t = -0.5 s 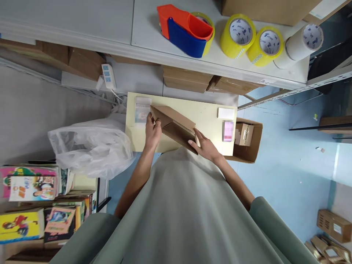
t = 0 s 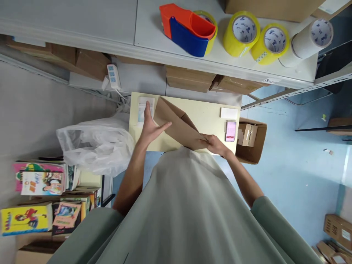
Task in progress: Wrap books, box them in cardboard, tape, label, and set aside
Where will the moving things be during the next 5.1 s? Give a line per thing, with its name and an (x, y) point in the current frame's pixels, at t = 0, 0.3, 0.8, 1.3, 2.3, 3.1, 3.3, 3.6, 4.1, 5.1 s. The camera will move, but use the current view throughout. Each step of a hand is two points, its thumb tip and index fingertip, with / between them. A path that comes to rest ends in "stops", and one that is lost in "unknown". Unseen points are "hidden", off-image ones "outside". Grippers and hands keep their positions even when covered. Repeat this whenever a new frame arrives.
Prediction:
small brown cardboard box: (179, 125) (184, 131) (185, 130) (188, 127) (190, 128) (190, 127) (190, 127) (190, 126) (190, 126) (190, 129)
left hand: (170, 121)/(153, 100) (173, 129)/(170, 118) (175, 130)/(170, 124) unknown
right hand: (199, 140)/(194, 140) (206, 138)/(204, 137) (209, 138)/(205, 134) (197, 140)/(209, 121) (208, 127)/(211, 121) (210, 125)/(207, 119) (204, 128)/(203, 124) (199, 127)/(205, 121) (207, 137)/(218, 114) (201, 132)/(205, 121)

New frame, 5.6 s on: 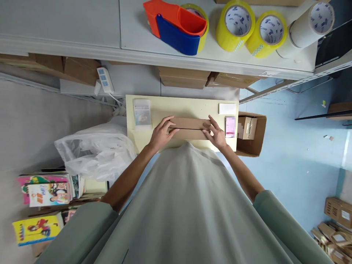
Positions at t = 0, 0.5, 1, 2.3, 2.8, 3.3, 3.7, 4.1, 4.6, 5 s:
small brown cardboard box: (189, 128) (190, 129) (188, 129) (186, 131) (186, 131) (186, 131) (186, 131) (180, 125) (193, 125) (199, 125)
orange and blue tape dispenser: (177, 28) (177, 28) (177, 28) (175, 25) (164, 101) (140, 121) (143, 129) (166, 143) (165, 135) (166, 131)
left hand: (177, 129)/(176, 127) (178, 128)/(176, 125) (178, 128)/(177, 124) (139, 65)/(144, 64) (99, 106)/(106, 92) (115, 136)/(112, 126) (116, 141)/(117, 130) (139, 135)/(150, 134) (157, 125)/(168, 126) (170, 122)/(175, 127)
right hand: (202, 130)/(202, 127) (201, 127)/(202, 123) (199, 126)/(203, 125) (170, 42)/(183, 21) (162, 116)/(171, 93) (160, 134)/(163, 116) (164, 140)/(163, 123) (158, 150)/(178, 139) (159, 137)/(181, 141) (161, 133)/(180, 136)

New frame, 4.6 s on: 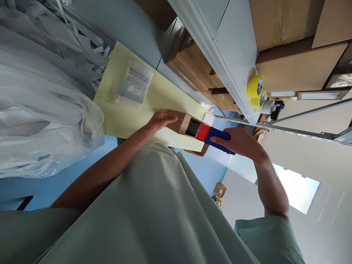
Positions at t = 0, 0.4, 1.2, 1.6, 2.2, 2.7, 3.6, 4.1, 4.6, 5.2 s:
small brown cardboard box: (184, 124) (186, 124) (186, 126) (188, 127) (181, 126) (183, 127) (189, 129) (186, 128) (189, 128) (192, 129)
orange and blue tape dispenser: (213, 137) (209, 133) (210, 137) (208, 137) (201, 137) (199, 137) (210, 140) (202, 135) (198, 134) (217, 138)
left hand: (179, 117)/(176, 119) (183, 117)/(176, 121) (191, 139)/(187, 120) (189, 137)/(190, 124) (182, 140)/(180, 120) (185, 136)/(192, 121) (184, 135)/(189, 128) (185, 135)/(190, 127) (191, 126)/(184, 114) (191, 126)/(182, 113)
right hand: (210, 138)/(225, 145) (203, 133)/(220, 140) (206, 137)/(219, 143) (204, 137)/(217, 143) (198, 137)/(211, 142) (196, 138)/(209, 141) (205, 139)/(216, 145) (200, 136)/(205, 136) (199, 134)/(200, 134) (216, 138)/(219, 140)

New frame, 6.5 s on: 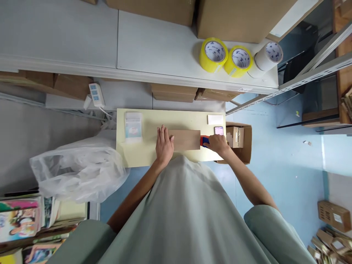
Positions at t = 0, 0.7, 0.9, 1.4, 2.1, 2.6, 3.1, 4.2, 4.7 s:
small brown cardboard box: (183, 140) (179, 141) (179, 141) (179, 141) (183, 139) (180, 128) (179, 134) (181, 132) (183, 134)
orange and blue tape dispenser: (208, 142) (198, 106) (171, 58) (163, 56) stops
left hand: (173, 136)/(167, 127) (166, 121)/(164, 106) (153, 80)/(157, 61) (152, 123)/(151, 118) (167, 137)/(164, 140) (163, 147)/(164, 140) (159, 136)/(158, 128) (160, 132)/(159, 137) (158, 130)/(157, 134)
right hand: (206, 143)/(211, 145) (196, 112)/(208, 112) (168, 69)/(181, 62) (187, 100)/(191, 90) (199, 138)/(198, 136) (197, 144)/(195, 140) (197, 134)/(196, 131) (197, 129)/(198, 135) (202, 131)/(198, 135)

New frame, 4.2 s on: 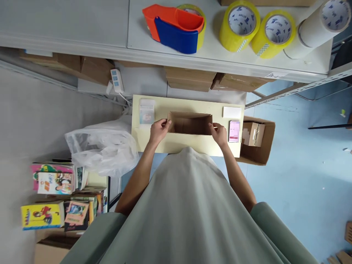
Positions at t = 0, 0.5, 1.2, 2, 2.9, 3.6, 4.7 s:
small brown cardboard box: (190, 123) (193, 125) (174, 125) (174, 125) (174, 125) (174, 125) (187, 127)
plastic-wrapped bundle of booklets: (147, 112) (147, 112) (147, 113) (141, 111) (186, 112) (192, 126) (185, 129)
left hand: (170, 121)/(169, 126) (168, 119)/(167, 122) (150, 118)/(142, 115) (147, 113)/(141, 112) (177, 118)/(171, 101) (184, 125)/(188, 121) (171, 132)/(168, 128)
right hand: (208, 122)/(209, 128) (214, 123)/(209, 128) (214, 124)/(217, 121) (181, 124)/(186, 123) (196, 121)/(196, 117) (201, 123)/(197, 121) (211, 133)/(209, 132)

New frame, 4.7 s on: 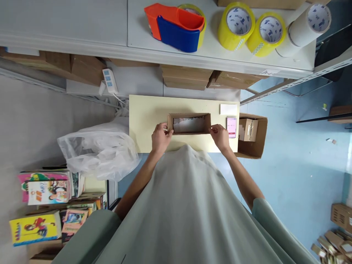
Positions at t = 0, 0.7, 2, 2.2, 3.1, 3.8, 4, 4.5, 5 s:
left hand: (172, 131)/(169, 127) (179, 134)/(178, 125) (182, 133)/(175, 126) (181, 129)/(174, 124) (177, 127)/(178, 122) (176, 123)/(174, 121) (176, 122)/(174, 120) (177, 127)/(174, 128) (175, 128)/(174, 128)
right hand: (211, 129)/(209, 128) (201, 133)/(201, 127) (199, 134)/(200, 123) (200, 129)/(201, 125) (198, 128)/(200, 124) (200, 123)/(200, 123) (198, 123)/(200, 122) (201, 125)/(202, 125) (202, 126)/(203, 126)

